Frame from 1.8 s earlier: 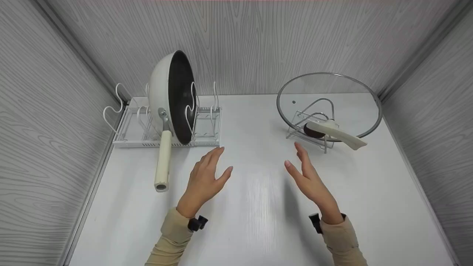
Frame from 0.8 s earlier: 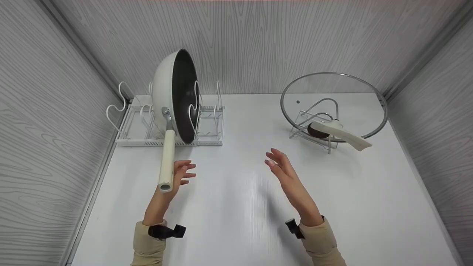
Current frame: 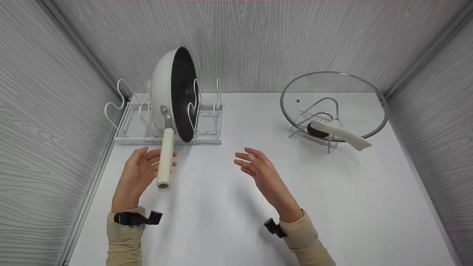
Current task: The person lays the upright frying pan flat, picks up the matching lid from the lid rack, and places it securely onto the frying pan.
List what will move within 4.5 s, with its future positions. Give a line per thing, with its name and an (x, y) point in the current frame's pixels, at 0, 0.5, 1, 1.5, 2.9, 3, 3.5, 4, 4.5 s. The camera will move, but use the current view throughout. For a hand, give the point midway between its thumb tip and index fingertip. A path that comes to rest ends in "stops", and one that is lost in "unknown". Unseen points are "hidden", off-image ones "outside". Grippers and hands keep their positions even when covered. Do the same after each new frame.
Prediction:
left hand: (156, 145) (156, 137) (161, 132) (169, 128) (175, 130) (175, 131) (175, 135) (175, 139) (174, 139)
right hand: (244, 150) (222, 154) (194, 152) (167, 151) (152, 159) (151, 160) (154, 164) (154, 171) (152, 175)

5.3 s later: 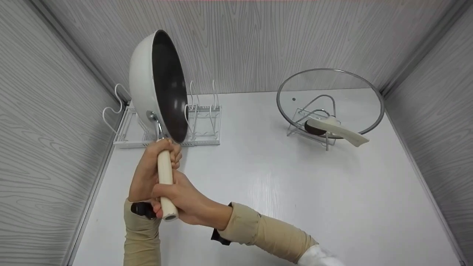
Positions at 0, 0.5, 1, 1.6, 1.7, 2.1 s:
white frying pan with dark interior: (160, 88) (158, 83) (151, 76) (143, 67) (141, 65) (141, 61)
right hand: (150, 183) (151, 185) (151, 185) (156, 191) (157, 192) (158, 198)

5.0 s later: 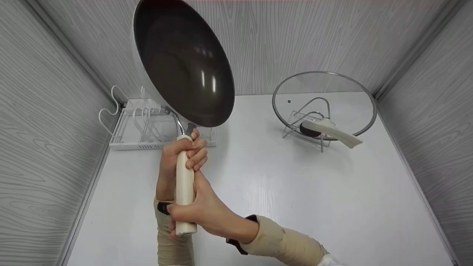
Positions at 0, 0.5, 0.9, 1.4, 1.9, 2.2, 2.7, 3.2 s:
white frying pan with dark interior: (183, 64) (187, 67) (188, 75) (188, 78) (187, 79) (188, 79) stops
right hand: (169, 184) (172, 179) (169, 184) (171, 182) (171, 181) (172, 182) (176, 185) (202, 177)

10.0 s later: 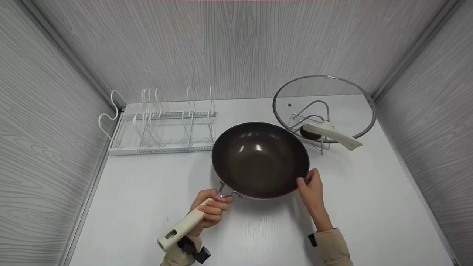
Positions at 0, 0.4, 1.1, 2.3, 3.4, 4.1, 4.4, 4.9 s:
left hand: (219, 195) (218, 195) (210, 187) (200, 174) (214, 181) (239, 173) (262, 163) (292, 134)
right hand: (301, 176) (299, 176) (292, 181) (278, 190) (284, 192) (318, 165) (337, 145) (340, 131)

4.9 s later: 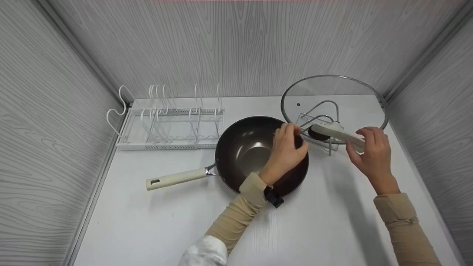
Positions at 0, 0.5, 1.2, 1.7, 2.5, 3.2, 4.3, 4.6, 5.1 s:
glass lid with cream handle: (335, 111) (335, 111) (335, 111) (335, 111) (344, 105) (355, 96) (378, 100) (375, 106) (362, 118)
left hand: (300, 135) (301, 124) (304, 126) (304, 126) (303, 126) (302, 127) (274, 135) (254, 147) (218, 164)
right hand: (350, 133) (341, 129) (336, 128) (335, 128) (341, 125) (348, 118) (364, 127) (361, 134) (350, 148)

